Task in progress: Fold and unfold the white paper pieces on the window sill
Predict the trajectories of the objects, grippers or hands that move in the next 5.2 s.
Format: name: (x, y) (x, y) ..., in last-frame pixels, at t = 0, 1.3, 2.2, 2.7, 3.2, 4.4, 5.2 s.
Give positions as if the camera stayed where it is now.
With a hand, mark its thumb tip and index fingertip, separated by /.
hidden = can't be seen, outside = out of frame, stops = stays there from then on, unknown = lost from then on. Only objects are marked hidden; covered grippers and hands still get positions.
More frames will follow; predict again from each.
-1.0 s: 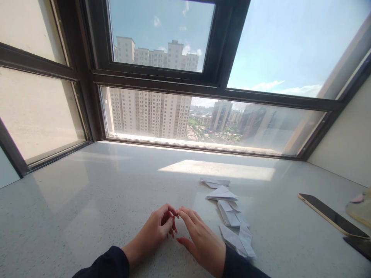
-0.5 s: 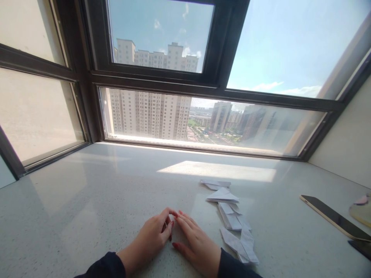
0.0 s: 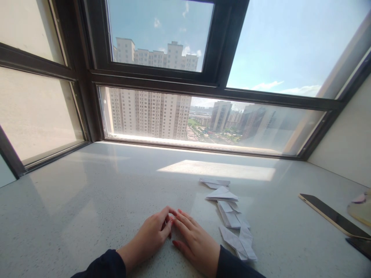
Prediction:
pile of folded white paper pieces: (229, 214) (229, 214) (229, 214) (229, 214) (229, 214) (229, 215) (221, 219)
left hand: (173, 222)/(177, 220) (173, 222)/(177, 221) (172, 222)/(176, 222) (173, 223)/(177, 221) (172, 223)/(176, 222) (170, 220)/(175, 212) (168, 215)/(172, 206)
right hand: (175, 245)/(170, 222) (176, 244)/(170, 223) (175, 244)/(170, 223) (175, 244)/(169, 224) (175, 244)/(169, 224) (215, 185)/(217, 177) unknown

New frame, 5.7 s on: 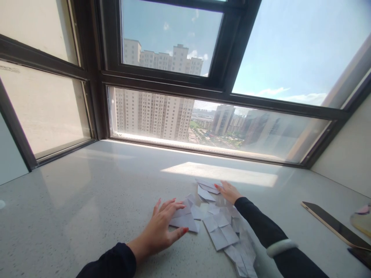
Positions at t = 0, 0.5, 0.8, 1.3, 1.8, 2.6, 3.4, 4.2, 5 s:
pile of folded white paper pieces: (219, 222) (206, 218) (204, 219) (194, 217) (194, 215) (185, 207) (188, 207) (187, 208) (180, 210)
left hand: (187, 231)/(187, 210) (183, 231)/(186, 206) (179, 221)/(180, 198) (189, 231)/(183, 200) (186, 224)/(187, 206) (178, 216)/(172, 193) (177, 210)/(174, 185) (175, 210)/(185, 202) (169, 186)/(168, 177)
right hand: (213, 185)/(213, 183) (218, 228)/(214, 197) (228, 256)/(220, 210) (206, 195)/(207, 183) (195, 199)/(194, 188) (198, 227)/(199, 192) (211, 226)/(203, 193) (192, 228)/(194, 196) (190, 243)/(183, 213)

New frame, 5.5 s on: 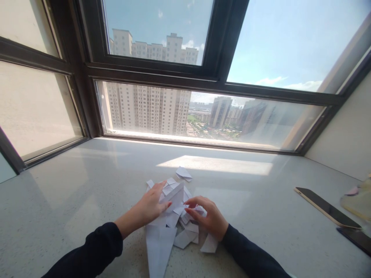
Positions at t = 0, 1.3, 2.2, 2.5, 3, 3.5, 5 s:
left hand: (172, 199)/(169, 180) (176, 229)/(183, 209) (171, 216)/(168, 192) (165, 211)/(169, 191) (160, 203)/(166, 189) (167, 260)/(171, 201) (156, 189)/(158, 185)
right hand: (188, 210)/(185, 207) (183, 185)/(183, 175) (198, 238)/(190, 196) (194, 203)/(189, 194) (188, 221)/(190, 191) (200, 215)/(198, 188) (185, 216)/(180, 209)

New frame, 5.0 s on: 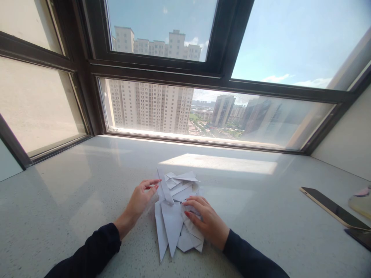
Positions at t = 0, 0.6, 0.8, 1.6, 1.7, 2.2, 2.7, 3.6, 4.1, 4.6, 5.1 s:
pile of folded white paper pieces: (179, 212) (181, 218) (181, 218) (181, 218) (181, 218) (181, 218) (181, 218) (173, 205) (166, 199) (150, 198) (134, 191)
long folded white paper strip: (165, 188) (173, 198) (178, 203) (181, 217) (182, 216) (178, 211) (169, 208) (153, 203) (143, 197) (133, 200) (116, 191)
pointed folded white paper piece: (183, 193) (183, 193) (183, 193) (182, 192) (184, 193) (193, 181) (176, 203) hidden hidden hidden hidden
L-shaped folded white paper piece: hidden hidden hidden hidden hidden hidden hidden (195, 229) (188, 233) stops
left hand: (158, 185)/(161, 182) (176, 200)/(175, 191) (177, 206)/(179, 204) (183, 222)/(188, 215) (183, 222)/(188, 215) (178, 212)/(179, 199) (161, 194)/(154, 175) (190, 256)/(200, 227) (174, 224)/(183, 207) (187, 246)/(181, 195) (167, 219)/(169, 195)
right hand: (188, 213)/(183, 206) (189, 203)/(189, 209) (197, 190)/(191, 190) (192, 190)/(183, 184) (193, 188)/(186, 187) (203, 185)/(197, 183) (187, 204)/(182, 195) (193, 189)/(190, 178) (191, 181)/(187, 176) (176, 202)/(167, 197) (191, 228)/(190, 192)

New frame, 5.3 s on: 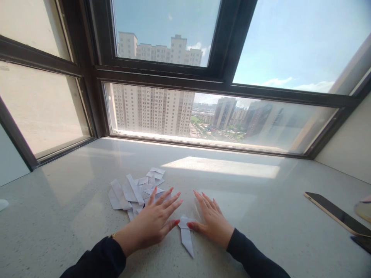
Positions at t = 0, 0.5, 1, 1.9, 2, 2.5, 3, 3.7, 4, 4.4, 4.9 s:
pile of folded white paper pieces: (135, 193) (134, 191) (129, 193) (119, 191) stops
long folded white paper strip: (119, 194) (119, 194) (112, 194) (100, 192) stops
L-shaped folded white paper piece: (186, 232) (160, 215) (150, 222) (145, 212) stops
L-shaped folded white paper piece: hidden hidden (129, 241) (108, 240) stops
left hand: (177, 224)/(185, 203) (158, 226)/(164, 210) (173, 197)/(168, 179) (171, 210)/(170, 188) (177, 208)/(175, 192) outside/(253, 251) (228, 251)/(208, 232) (233, 249)/(228, 249) (221, 214)/(215, 222) (198, 206)/(195, 215) (201, 200)/(202, 208)
right hand: (191, 222)/(193, 193) (199, 214)/(192, 197) (199, 215)/(192, 198) (198, 212)/(191, 197) (197, 209)/(191, 195) (176, 209)/(166, 195) (186, 197)/(180, 190) (183, 197)/(180, 190) (182, 199)/(181, 196) unknown

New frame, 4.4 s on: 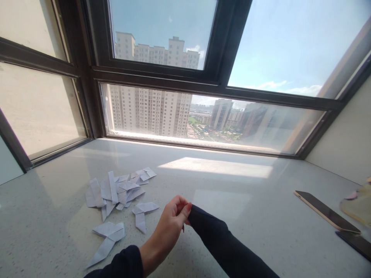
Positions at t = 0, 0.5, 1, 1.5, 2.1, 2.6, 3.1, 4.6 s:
left hand: (193, 205)/(190, 213) (195, 198)/(196, 206) (189, 195)/(191, 200) (171, 183)/(171, 176) (179, 184)/(180, 174) (177, 179)/(175, 172) (175, 220)/(165, 226) (170, 219)/(164, 226)

